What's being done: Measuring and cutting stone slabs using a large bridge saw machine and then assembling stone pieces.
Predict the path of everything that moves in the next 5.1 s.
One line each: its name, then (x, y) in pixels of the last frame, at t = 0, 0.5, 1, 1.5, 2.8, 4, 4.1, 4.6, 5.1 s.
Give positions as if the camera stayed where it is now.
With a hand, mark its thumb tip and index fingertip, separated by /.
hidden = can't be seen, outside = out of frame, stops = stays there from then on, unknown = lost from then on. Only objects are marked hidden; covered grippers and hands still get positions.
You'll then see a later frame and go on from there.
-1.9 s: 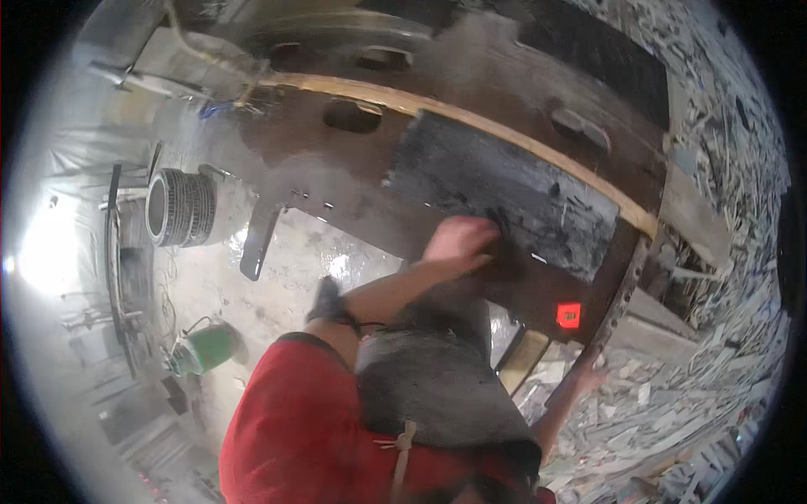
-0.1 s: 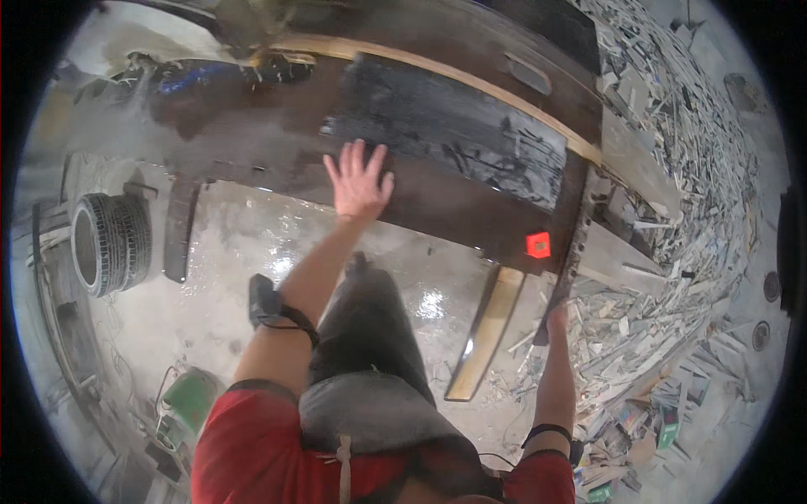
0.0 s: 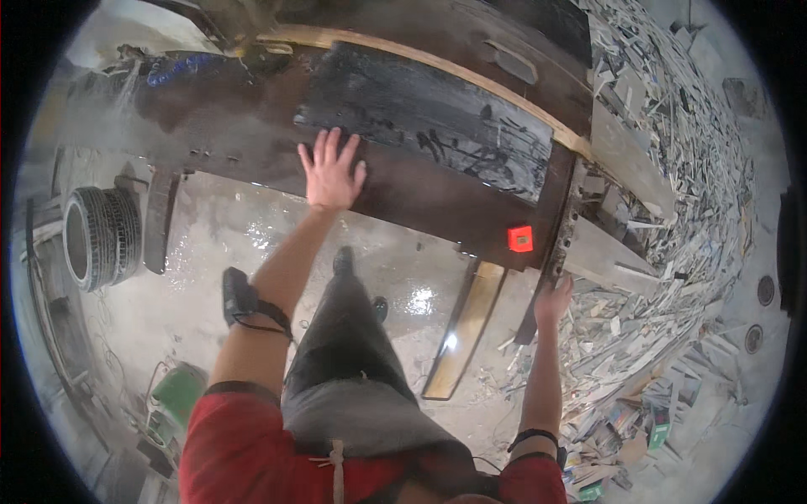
dark rectangular stone slab: (429, 117) (443, 124) (423, 86) (411, 74) (386, 71) (353, 64) (329, 73) (340, 61) (306, 63)
brown sliding saw table: (258, 101) (252, 114) (209, 83) (208, 75) (223, 82) (195, 74) (175, 94) (177, 84) (159, 88)
left hand: (388, 160)/(383, 129) (368, 164)/(356, 129) (338, 132)/(325, 101) unknown
right hand: (572, 298)/(587, 288) (539, 224)/(537, 204) (527, 191)/(525, 173) (504, 175)/(503, 156) (471, 160)/(472, 136) (417, 144)/(433, 128) (432, 153)/(436, 129) (420, 136)/(421, 114) (407, 135)/(407, 113)

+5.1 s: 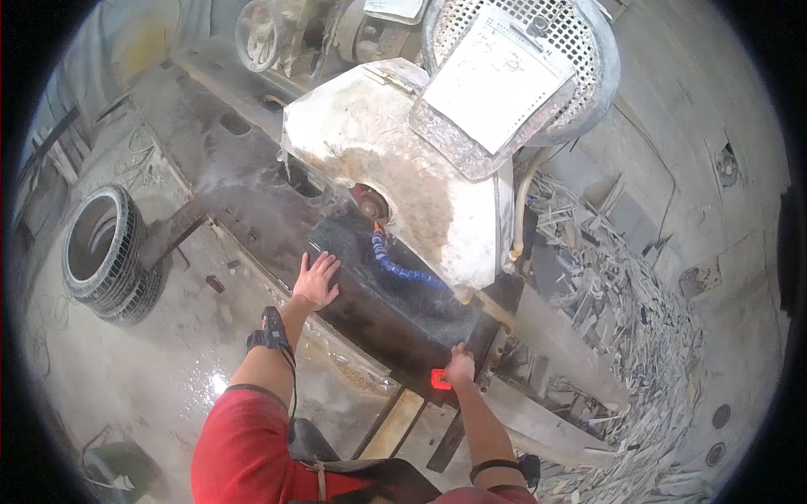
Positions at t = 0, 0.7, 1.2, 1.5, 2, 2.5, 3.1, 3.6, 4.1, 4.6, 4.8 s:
dark rectangular stone slab: (393, 280) (389, 277) (383, 271) (373, 264) (364, 264) (354, 252) (346, 243) (339, 237) (332, 229) (325, 222) (324, 221)
brown sliding saw table: (262, 199) (259, 193) (262, 180) (255, 176) (250, 174) (242, 163) (242, 158) (237, 152) (234, 149) (230, 144) (229, 143)
left hand: (337, 287)/(337, 261) (324, 278)/(325, 252) (316, 268)/(319, 242) (310, 265)/(313, 239) unknown
right hand: (452, 364)/(454, 349) (440, 359)/(444, 343) (435, 354)/(439, 339) (429, 351)/(432, 336) (421, 345)/(424, 331) (411, 342)/(416, 325) (402, 334)/(407, 319) (393, 329)/(399, 312) (387, 320)/(393, 305) (378, 316)/(386, 299) (376, 314)/(384, 297)

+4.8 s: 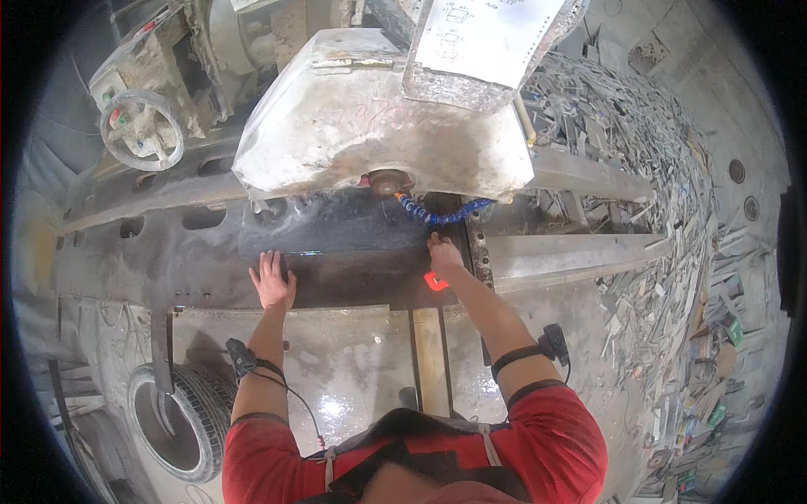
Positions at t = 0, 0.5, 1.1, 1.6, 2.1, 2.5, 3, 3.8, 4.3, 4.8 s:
dark rectangular stone slab: (335, 224) (330, 224) (325, 223) (320, 218) (328, 217) (313, 222) (311, 226) (324, 223) (329, 222) (371, 224)
red tape measure: (435, 280) (435, 280) (435, 280) (435, 280) (435, 280) (435, 280) (435, 280) (414, 300) (458, 296) (500, 298)
brown sliding saw table: (195, 242) (192, 242) (187, 241) (182, 238) (188, 230) (183, 243) (187, 247) (185, 245) (192, 248) (234, 242)
right hand: (437, 261)/(431, 243) (431, 261)/(425, 244) (422, 259)/(417, 245) (416, 259)/(410, 244) (413, 254)/(413, 237) (410, 256)/(407, 241) (409, 258)/(406, 240) (397, 304)/(412, 288) (452, 298)/(465, 284) (495, 296)/(510, 281)

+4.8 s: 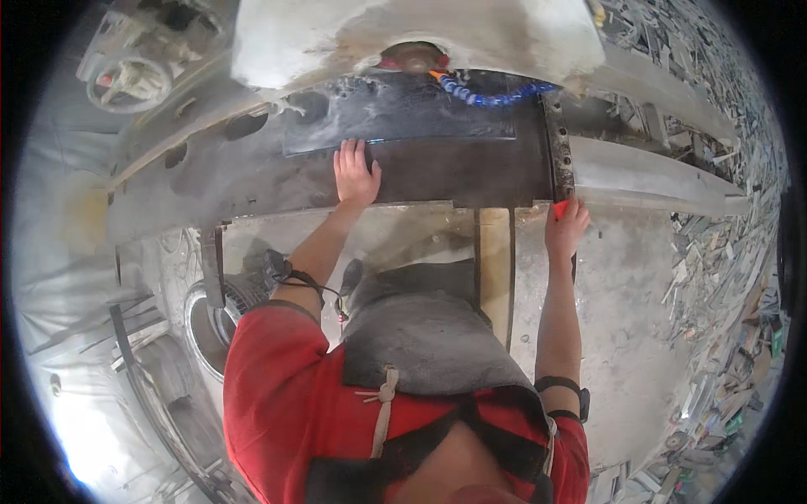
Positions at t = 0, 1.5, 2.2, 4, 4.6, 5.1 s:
dark rectangular stone slab: (401, 111) (538, 131) (601, 117) (634, 148) (629, 143) (624, 147)
red tape measure: (561, 209) hidden (675, 223) (677, 189) (676, 184) (672, 164)
brown sliding saw table: (240, 151) (404, 146) (488, 130) (518, 137) stops
left hand: (374, 162)/(361, 140) (530, 145)/(502, 123) (626, 137)/(617, 108) (602, 145)/(594, 119) (633, 141)/(624, 119) (561, 141)/(544, 127)
right hand: (553, 206)/(572, 190) (658, 212)/(671, 208) (667, 212)/(675, 210) (724, 75)/(726, 71) (664, 192)/(674, 178) (662, 169)/(672, 161)

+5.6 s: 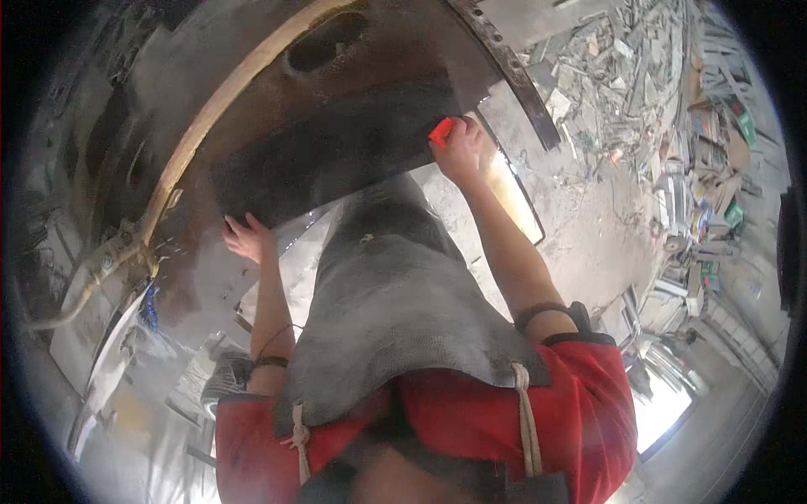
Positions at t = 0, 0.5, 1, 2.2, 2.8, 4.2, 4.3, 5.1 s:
dark rectangular stone slab: (334, 151) (338, 190) (385, 146) (446, 80) (439, 82) (421, 82) (423, 86) (337, 146)
red tape measure: (443, 132) (439, 156) (496, 202) (504, 161) (350, 192) stops
brown sliding saw table: (189, 265) (189, 265) (189, 265) (189, 265) (189, 265) (213, 219) (214, 220) (176, 286)
left hand: (247, 216)/(225, 218) (284, 253)/(292, 238) (304, 139)/(295, 138) (432, 85)/(422, 62) (432, 80)/(427, 67) (338, 168)/(330, 140) (339, 171)/(331, 143) (304, 225)/(272, 190)
right hand: (430, 142)/(453, 118) (431, 167)/(445, 137) (473, 207)/(493, 193) (493, 178)/(517, 152) (509, 172)/(504, 175) (508, 181)/(509, 189) (509, 186)/(511, 193) (443, 237)/(452, 233)

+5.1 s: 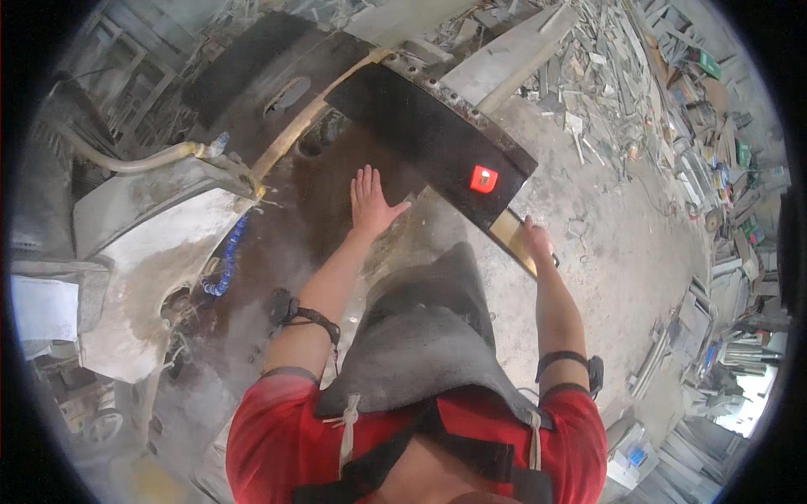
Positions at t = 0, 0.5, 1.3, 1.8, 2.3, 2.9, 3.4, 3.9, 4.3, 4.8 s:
dark rectangular stone slab: (431, 136) (390, 180) (362, 235) (342, 260) (329, 278) (309, 292) (301, 300) (293, 307) (293, 302) (280, 318)
brown sliding saw table: (252, 271) (226, 322) (206, 362) (192, 369) (189, 392) (183, 403) (183, 405) (180, 408) stops
left hand: (409, 201)/(378, 166) (382, 231)/(342, 192) unknown
right hand: (531, 222)/(536, 224) (473, 241)/(476, 255) (422, 301)/(434, 312) (407, 320)/(421, 330) (397, 332)/(414, 339) (377, 349)/(398, 353) (368, 357)/(386, 361) (360, 363)/(378, 368) (355, 367)/(374, 371) (349, 372)/(368, 377)

